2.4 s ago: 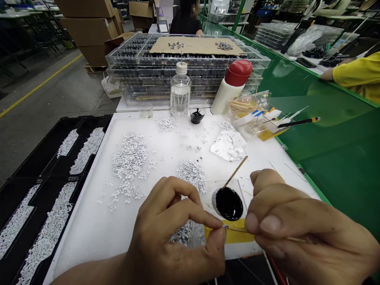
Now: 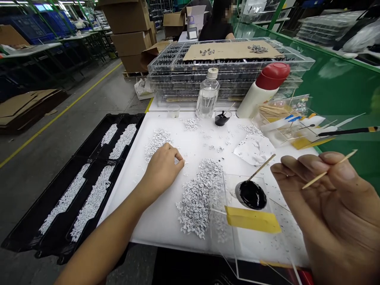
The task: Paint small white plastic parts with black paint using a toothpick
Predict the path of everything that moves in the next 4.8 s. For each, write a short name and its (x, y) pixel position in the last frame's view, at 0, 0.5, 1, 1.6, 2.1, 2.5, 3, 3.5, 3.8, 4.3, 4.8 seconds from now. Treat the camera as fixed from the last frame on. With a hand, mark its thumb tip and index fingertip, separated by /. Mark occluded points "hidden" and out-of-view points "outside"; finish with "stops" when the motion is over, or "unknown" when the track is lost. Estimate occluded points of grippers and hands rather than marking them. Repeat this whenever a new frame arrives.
wooden toothpick: hidden hidden (341, 175) (316, 215) (297, 202) (293, 201) (304, 209) (302, 202) (312, 212) (311, 218) (301, 217)
small white plastic part: hidden hidden (218, 174) (254, 215) stops
left hand: (187, 160)/(182, 153) (189, 171)/(183, 171) (209, 174)/(217, 177) (248, 208)/(249, 208) (228, 203)/(243, 216) (228, 200)/(238, 212) (229, 201)/(242, 209) stops

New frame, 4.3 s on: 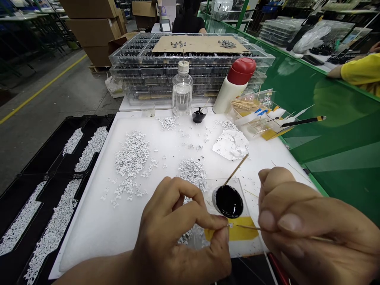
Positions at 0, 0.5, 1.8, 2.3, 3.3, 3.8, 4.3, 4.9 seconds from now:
wooden toothpick: (284, 233) (275, 233) (274, 233) (275, 236) (272, 233) (273, 233) (294, 234) (266, 207)
right hand: (260, 238)/(278, 227) (242, 227)/(254, 224) (251, 236)/(262, 224) (247, 242)/(250, 236) (249, 233)/(250, 226) (249, 232)/(260, 227) (267, 245)/(284, 219) (242, 206)/(251, 202)

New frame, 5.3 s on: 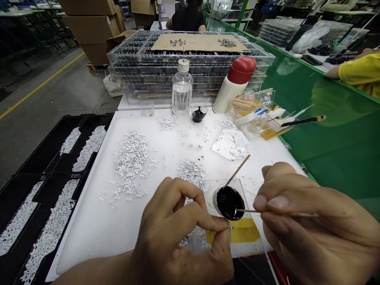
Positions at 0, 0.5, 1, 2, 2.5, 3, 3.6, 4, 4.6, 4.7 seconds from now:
wooden toothpick: (277, 212) (282, 220) (287, 233) (276, 235) (277, 235) (307, 234) (266, 209) (274, 212) (284, 219) (292, 222)
right hand: (251, 211)/(260, 205) (261, 223)/(275, 214) (257, 229)/(266, 219) (253, 236)/(256, 230) (251, 233)/(250, 229) (271, 226)/(283, 220) (244, 209)/(256, 205) (248, 210)/(265, 205) (259, 219)/(282, 213) (266, 222)/(289, 218)

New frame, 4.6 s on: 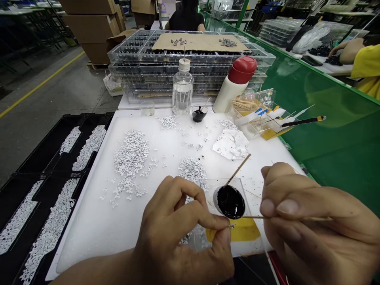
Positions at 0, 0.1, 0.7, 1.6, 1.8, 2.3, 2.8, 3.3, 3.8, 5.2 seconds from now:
wooden toothpick: (286, 218) (294, 221) (280, 235) (279, 235) (292, 236) (314, 205) (308, 197) (293, 192) (290, 187) (301, 224)
small white plastic part: (232, 226) (232, 226) (232, 226) (233, 225) (231, 225) (233, 230) (237, 236) (165, 153) (158, 171) hidden
left hand: (205, 217)/(214, 225) (205, 217)/(215, 225) (208, 218)/(216, 226) (207, 217)/(217, 223) (204, 218)/(215, 225) (204, 217)/(220, 231) (209, 220)/(224, 237) (152, 155)/(160, 160) (159, 167)/(155, 161) (207, 215)/(222, 228)
right hand: (261, 218)/(284, 212) (267, 221)/(291, 216) (249, 233)/(259, 229) (247, 230)/(257, 225) (274, 243)/(282, 235) (313, 192)/(328, 192) (311, 185)/(312, 181) (283, 183)/(290, 176) (271, 184)/(286, 177) (264, 220)/(286, 214)

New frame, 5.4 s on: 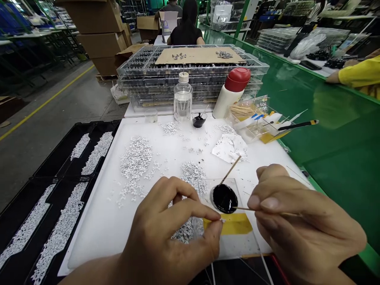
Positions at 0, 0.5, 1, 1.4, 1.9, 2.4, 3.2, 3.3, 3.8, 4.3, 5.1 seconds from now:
wooden toothpick: (268, 211) (255, 204) (253, 202) (264, 222) (261, 221) (259, 220) (258, 221) (256, 219) (258, 220) (255, 219) (254, 200)
right hand: (250, 212)/(251, 204) (237, 204)/(242, 195) (238, 202)/(241, 194) (245, 225)/(250, 216) (240, 224)/(243, 219) (242, 227)/(242, 220) (238, 226)/(238, 216) (232, 232)/(242, 208) (239, 226)/(236, 218) (238, 227)/(235, 214) (239, 202)/(244, 195)

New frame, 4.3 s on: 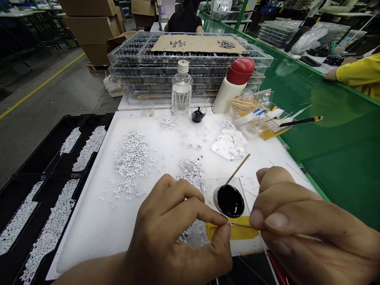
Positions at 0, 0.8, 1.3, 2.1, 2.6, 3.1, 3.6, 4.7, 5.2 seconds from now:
wooden toothpick: (274, 231) (271, 207) (270, 206) (276, 230) (274, 229) (290, 219) (264, 203) (274, 230) (273, 227)
right hand: (251, 238)/(251, 225) (249, 207)/(259, 202) (248, 207)/(265, 202) (252, 235)/(261, 224) (249, 236)/(252, 223) (269, 219)/(274, 209) (241, 201)/(249, 199) (252, 231)/(252, 222) (244, 263)/(261, 207)

